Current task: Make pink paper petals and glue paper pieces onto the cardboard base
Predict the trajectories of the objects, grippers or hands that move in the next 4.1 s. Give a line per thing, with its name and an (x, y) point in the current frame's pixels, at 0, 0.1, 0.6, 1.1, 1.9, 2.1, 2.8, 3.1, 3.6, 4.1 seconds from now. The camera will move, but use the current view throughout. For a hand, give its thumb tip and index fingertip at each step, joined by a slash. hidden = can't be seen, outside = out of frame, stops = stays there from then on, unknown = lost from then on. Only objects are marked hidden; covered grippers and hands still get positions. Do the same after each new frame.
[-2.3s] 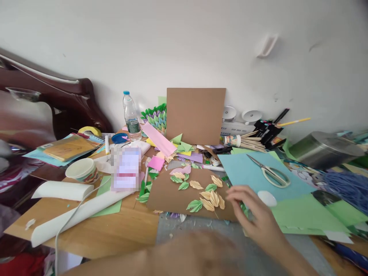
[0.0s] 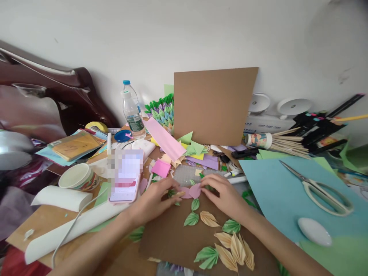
light pink paper petals: (191, 192) (191, 191) (189, 197) (180, 199) outside outside (209, 248) (220, 243) (213, 236) (221, 242)
bright pink folded paper square: (161, 168) (161, 168) (161, 168) (161, 168) (166, 170) (168, 169) (195, 233) (200, 232) (204, 240) (199, 232)
small pleated cream paper leaf: (183, 198) (182, 199) (179, 204) hidden hidden hidden (181, 168) stops
left hand: (180, 199)/(181, 193) (177, 206)/(183, 195) (174, 201)/(182, 204) (162, 181)/(170, 180) (168, 166)/(166, 159) (168, 165)/(164, 165) (203, 226)/(204, 226) (203, 229)/(198, 236) (209, 239)/(206, 244) (202, 222)/(199, 234)
right hand: (204, 188)/(200, 188) (201, 188)/(198, 185) (198, 190)/(195, 193) (184, 199)/(181, 199) (219, 251)/(244, 254) (230, 265)/(256, 270) (200, 241)/(212, 249) (209, 245)/(221, 255) (203, 244)/(216, 251) (219, 240)/(213, 248)

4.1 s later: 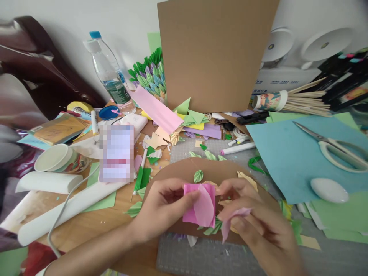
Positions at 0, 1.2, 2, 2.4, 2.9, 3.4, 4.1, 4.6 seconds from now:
light pink paper petals: (231, 219) (208, 207) (207, 202) (209, 203) (205, 209) (208, 210) (205, 207) (205, 207)
bright pink folded paper square: (199, 204) (199, 200) (197, 192) (196, 193) (199, 199) (203, 201) (199, 195) (200, 191)
left hand: (203, 193)/(200, 206) (203, 197)/(204, 205) (202, 190)/(205, 201) (200, 189)/(199, 204) (204, 196)/(200, 213) (210, 209)/(208, 216) (205, 200)/(207, 202) (203, 192)/(207, 199)
right hand: (224, 211)/(216, 220) (206, 211)/(218, 219) (211, 200)/(208, 210) (218, 199)/(218, 208) (210, 206)/(213, 215) (213, 204)/(216, 214) (211, 202)/(215, 207) (213, 206)/(218, 217)

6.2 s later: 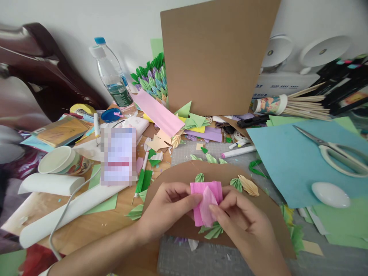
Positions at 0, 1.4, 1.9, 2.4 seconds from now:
light pink paper petals: (208, 205) (295, 161) stops
bright pink folded paper square: (206, 199) (295, 162) stops
white oval case: (331, 195) hidden (316, 141) (295, 141)
left hand: (204, 194)/(208, 205) (204, 254)/(224, 218) (180, 228)/(192, 182) (140, 155)/(107, 135)
right hand: (212, 206)/(223, 220) (305, 172)/(317, 167) (300, 141)/(305, 133) (285, 139)/(285, 134)

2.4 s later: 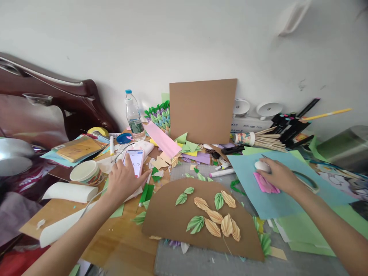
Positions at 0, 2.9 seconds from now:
white oval case: (263, 166) (255, 164)
left hand: (148, 170)/(126, 154) (131, 155)/(140, 153)

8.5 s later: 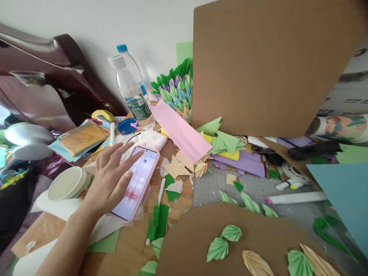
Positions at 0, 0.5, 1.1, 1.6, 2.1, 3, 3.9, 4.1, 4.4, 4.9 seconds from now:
left hand: (130, 170)/(145, 153) (138, 163)/(132, 146) (158, 165)/(140, 143) (151, 158)/(133, 141) (152, 157)/(133, 142) (150, 167)/(131, 150) (156, 174)/(132, 148) outside/(234, 227) outside/(258, 271) outside

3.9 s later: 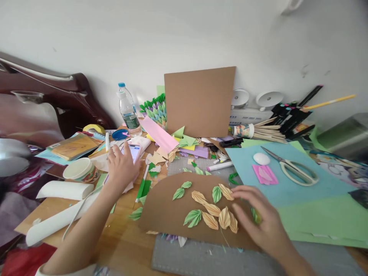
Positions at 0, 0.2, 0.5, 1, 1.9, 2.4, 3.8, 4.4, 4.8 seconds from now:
pleated cream paper leaf: (210, 221) (210, 221) (210, 210) (197, 191) (196, 216) (198, 204) (197, 210) (195, 207) (222, 194)
left hand: (143, 159)/(128, 143) (181, 203)/(182, 173) (193, 205)/(196, 197) (186, 195)/(191, 186) (191, 219)/(200, 210) (191, 207)/(198, 198) (192, 219)/(193, 204) (188, 205)/(192, 207) (202, 239)/(215, 214)
right hand: (236, 205)/(231, 198) (215, 229)/(207, 202) (216, 216)/(206, 203) (211, 199)/(207, 188) (202, 218)/(195, 210) (202, 205)/(199, 203) (207, 215)/(198, 209) (204, 211)/(199, 209) (223, 199)/(223, 191)

